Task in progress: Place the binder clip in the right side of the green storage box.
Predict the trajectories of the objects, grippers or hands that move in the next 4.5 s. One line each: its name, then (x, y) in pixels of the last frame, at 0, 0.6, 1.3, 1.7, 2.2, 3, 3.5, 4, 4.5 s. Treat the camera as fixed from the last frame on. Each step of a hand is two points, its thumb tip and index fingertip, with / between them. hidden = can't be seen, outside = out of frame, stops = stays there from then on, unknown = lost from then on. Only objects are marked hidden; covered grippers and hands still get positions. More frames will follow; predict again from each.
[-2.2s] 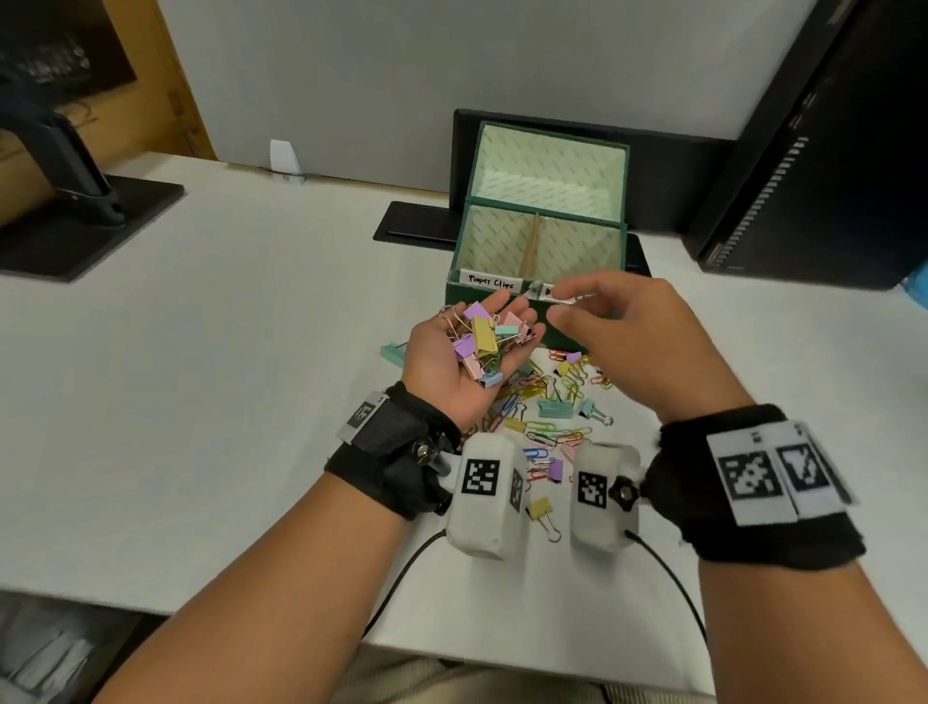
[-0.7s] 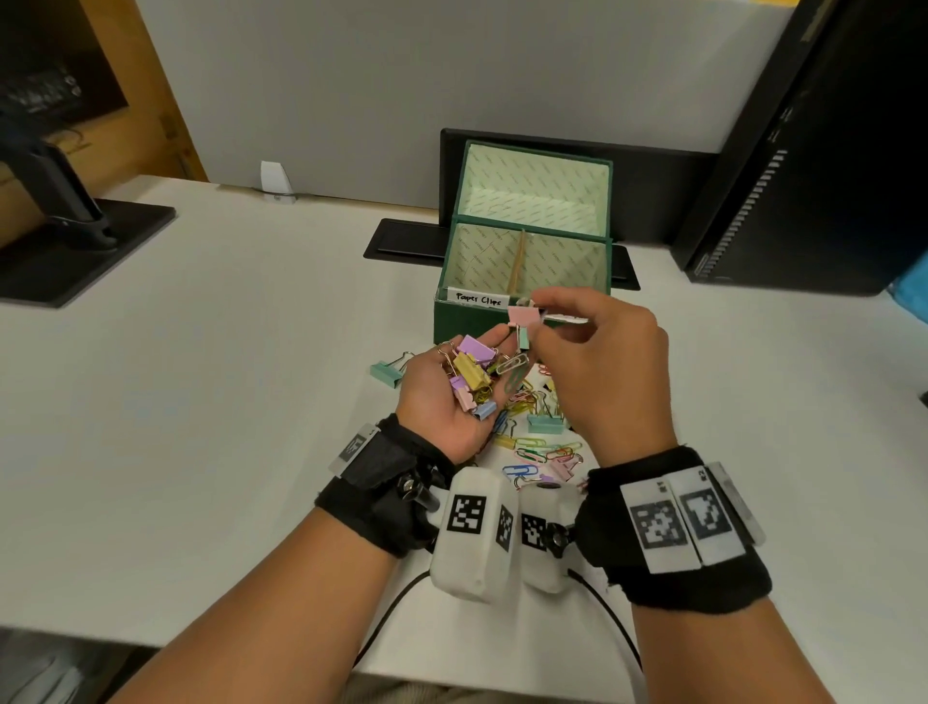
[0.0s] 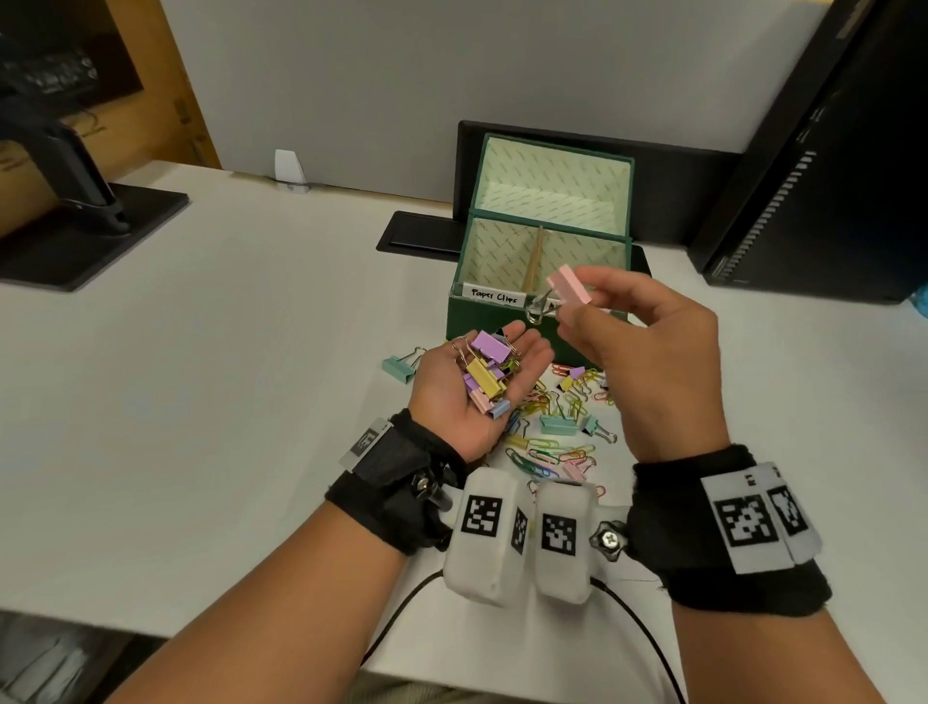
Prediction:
yellow binder clip: (483, 377) (481, 377) (480, 369) (520, 325) (592, 247) hidden hidden hidden hidden
left hand: (481, 332)/(526, 330) (477, 330)/(523, 327) (481, 349)/(508, 344) (486, 341)/(521, 336) (479, 333)/(523, 330) (488, 345)/(535, 341) (482, 335)/(529, 338) (485, 342)/(514, 336) (480, 337)/(519, 327)
right hand: (569, 307)/(573, 272) (581, 256)/(587, 254) (469, 381)/(473, 357) (514, 328)/(503, 319) (585, 246)/(592, 235) (513, 334)/(507, 334) (591, 251)/(586, 249) (492, 345)/(469, 329) (491, 350)/(482, 324)

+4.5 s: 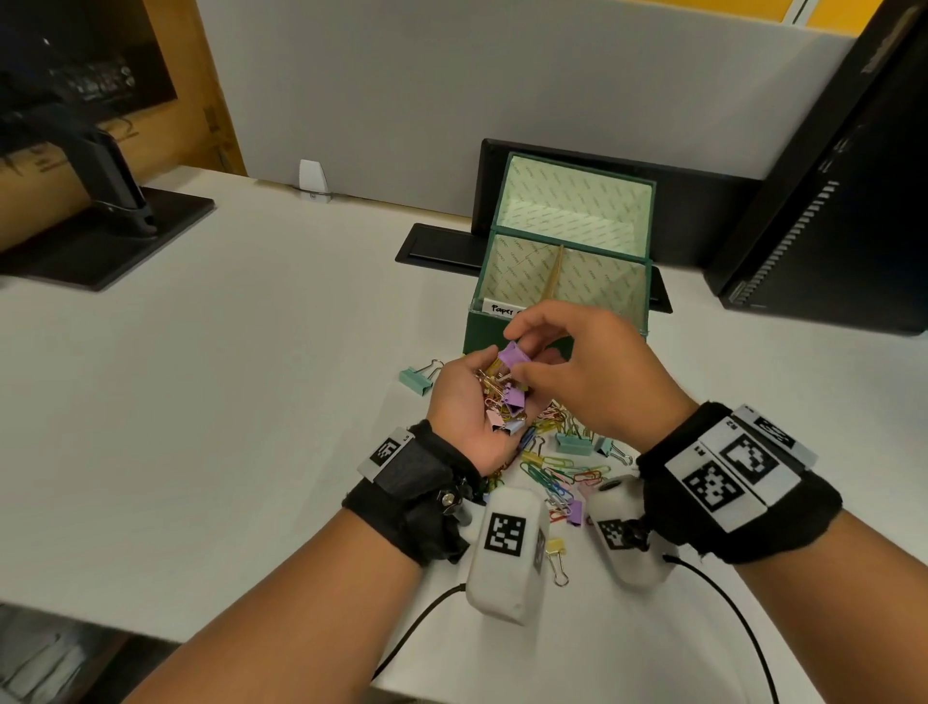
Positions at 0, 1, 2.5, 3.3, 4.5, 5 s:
small light blue binder clip: (515, 424) (513, 424) (513, 422) (509, 420) (509, 409) (516, 378)
right hand: (511, 366)/(504, 341) (526, 351)/(528, 351) (563, 308)/(566, 302) (516, 426)/(496, 403) (525, 410)/(503, 396) (516, 382)/(498, 370)

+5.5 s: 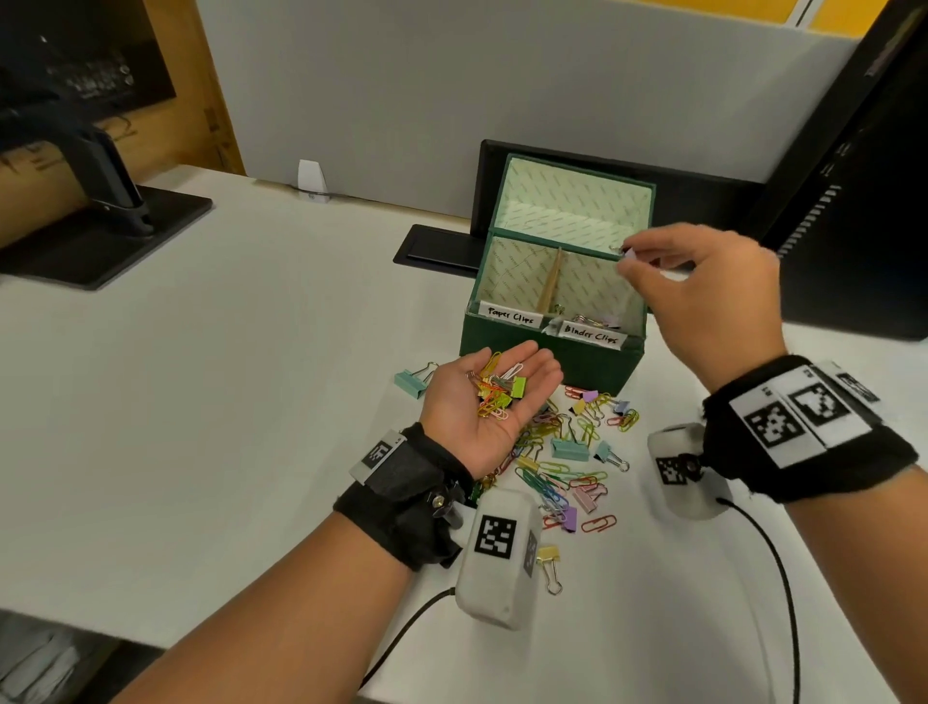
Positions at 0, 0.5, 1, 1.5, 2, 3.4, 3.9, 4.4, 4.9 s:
handful of mixed colored clips: (497, 390) (497, 392) (495, 392) (497, 393) (494, 413) (497, 397) (494, 409) (502, 413) (495, 397)
small lime green binder clip: (518, 388) (520, 385) (564, 325) hidden hidden hidden hidden hidden hidden
left hand: (494, 350)/(542, 351) (495, 355)/(549, 355) (498, 350)/(544, 351) (499, 350)/(544, 354) (494, 366)/(502, 363) (501, 355)/(541, 347) (497, 357)/(520, 358) (502, 359)/(533, 358) (503, 359)/(531, 361)
right hand: (622, 256)/(621, 244) (508, 388)/(511, 374) (545, 330)/(559, 324) (588, 294)/(569, 288) (484, 388)/(467, 369) (532, 336)/(525, 332) (494, 390)/(454, 382) (502, 402)/(485, 394) (499, 378)/(506, 366)

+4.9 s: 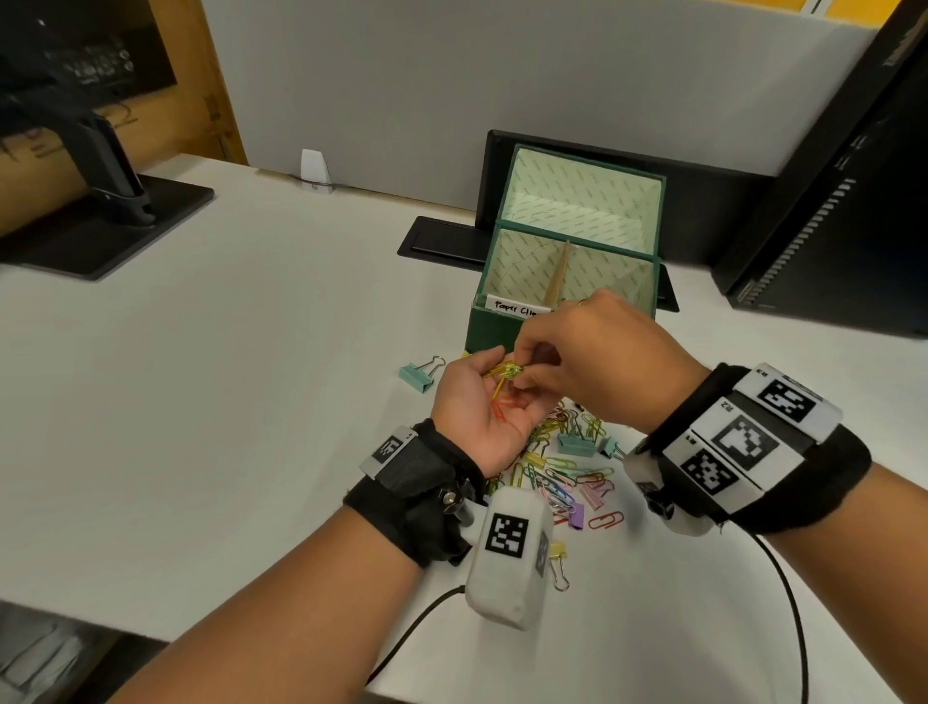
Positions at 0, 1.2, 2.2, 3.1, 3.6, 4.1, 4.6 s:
handful of mixed colored clips: (502, 392) (504, 388) (499, 388) (495, 388) (487, 383) (492, 358) hidden
left hand: (510, 353)/(539, 356) (505, 350)/(548, 351) (503, 346)/(550, 346) (494, 342)/(533, 335) (476, 336)/(524, 346) (476, 332)/(524, 335) (483, 328)/(527, 332)
right hand: (507, 372)/(513, 360) (517, 395)/(516, 372) (539, 257)/(538, 240) (476, 332)/(480, 324) (494, 402)/(482, 392) (500, 370)/(477, 356) (518, 250)/(515, 242)

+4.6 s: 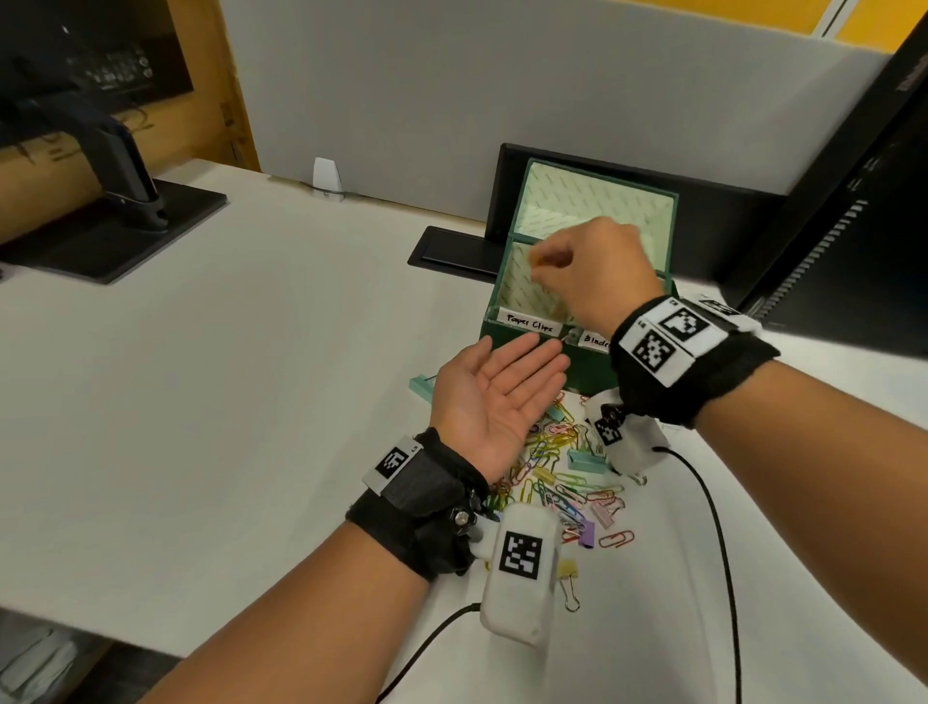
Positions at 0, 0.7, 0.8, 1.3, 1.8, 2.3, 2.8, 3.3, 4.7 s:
heap of paper clips and binder clips: (563, 467) (563, 467) (563, 467) (546, 478) (555, 480) (562, 491) (548, 478) (538, 448) (607, 455)
large lime green binder clip: hidden (488, 427) (488, 427) (496, 434) (503, 441) (511, 448) (519, 448) hidden hidden
left hand: (496, 341)/(539, 347) (552, 351)/(571, 370) (520, 362)/(538, 370) (464, 398)/(472, 365) (496, 406)/(522, 391) (487, 400)/(497, 394) (480, 540)/(485, 408) (512, 474)/(520, 420) (586, 406)/(603, 388)
right hand: (532, 264)/(528, 256) (617, 432)/(608, 424) (631, 442)/(607, 411) (609, 453)/(568, 423) (614, 444)/(576, 416) (567, 517)/(614, 477) (519, 507)/(562, 414) (503, 504)/(514, 420) (592, 449)/(559, 412)

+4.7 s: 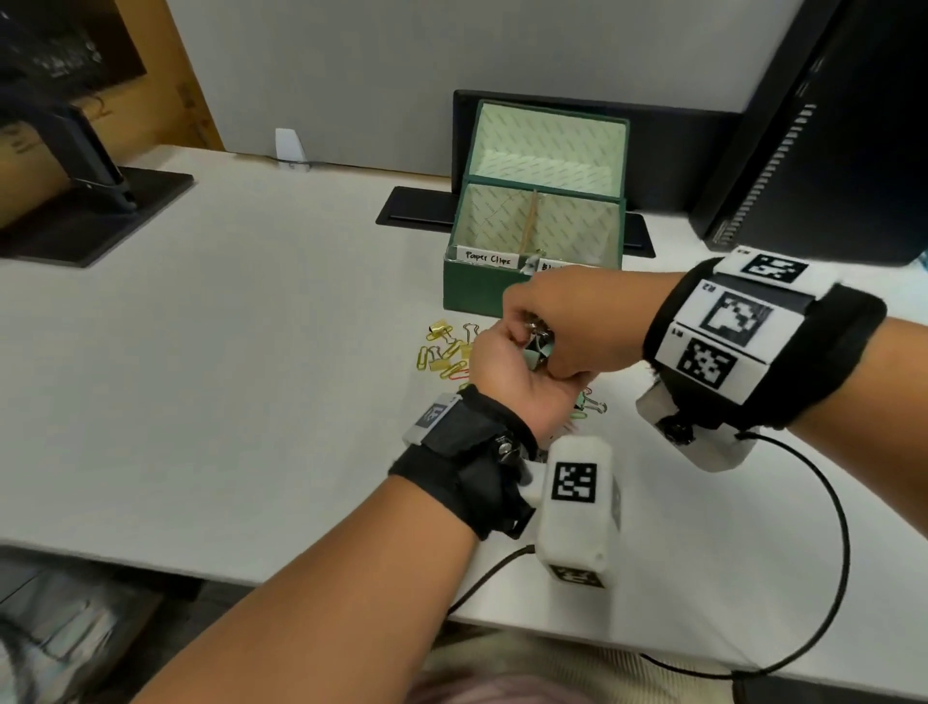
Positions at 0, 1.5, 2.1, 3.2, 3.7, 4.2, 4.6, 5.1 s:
heap of paper clips and binder clips: (536, 343) (487, 297) (474, 292) stops
large lime green binder clip: hidden (496, 285) (478, 253) hidden hidden hidden hidden hidden
left hand: (541, 325)/(558, 308) (483, 281)/(514, 264) (471, 279)/(498, 252) (464, 273)/(508, 263) (471, 280)/(505, 256) (469, 272)/(512, 261) (469, 273)/(510, 262) (474, 285)/(501, 260)
right hand: (547, 362)/(515, 332) (508, 300)/(512, 271) (490, 283)/(487, 274) (545, 235)/(547, 213) (496, 309)/(486, 285) (580, 185)/(573, 189) (549, 201)/(542, 201) (486, 322)/(465, 281)

